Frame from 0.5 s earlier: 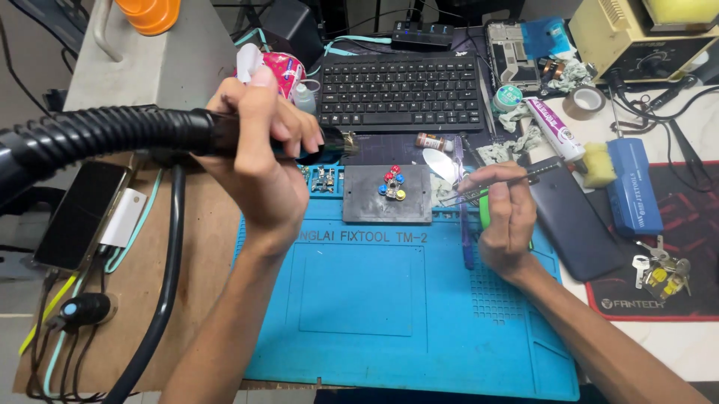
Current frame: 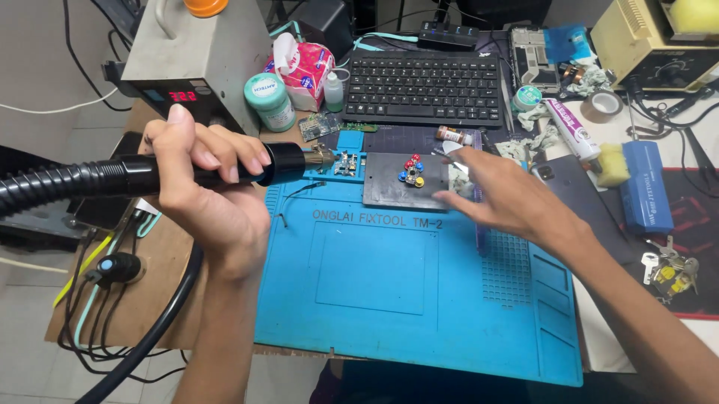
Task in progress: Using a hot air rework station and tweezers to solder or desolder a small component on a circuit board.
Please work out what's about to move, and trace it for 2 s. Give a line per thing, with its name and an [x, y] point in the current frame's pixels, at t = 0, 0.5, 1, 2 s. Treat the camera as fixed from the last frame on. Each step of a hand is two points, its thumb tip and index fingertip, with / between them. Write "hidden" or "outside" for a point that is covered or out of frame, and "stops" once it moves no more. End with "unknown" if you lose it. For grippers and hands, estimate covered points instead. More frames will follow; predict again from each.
black hot air gun handpiece: [219, 168] [164, 200] [182, 207] [36, 157]
metal tweezers: [455, 162] [441, 166] [440, 165] [441, 197]
left hand: [180, 117]/[198, 169] [100, 164]/[131, 207] [120, 167]/[147, 212] outside
right hand: [438, 200]/[447, 163] [432, 222]/[440, 155] [437, 222]/[444, 156] [408, 236]/[459, 207]

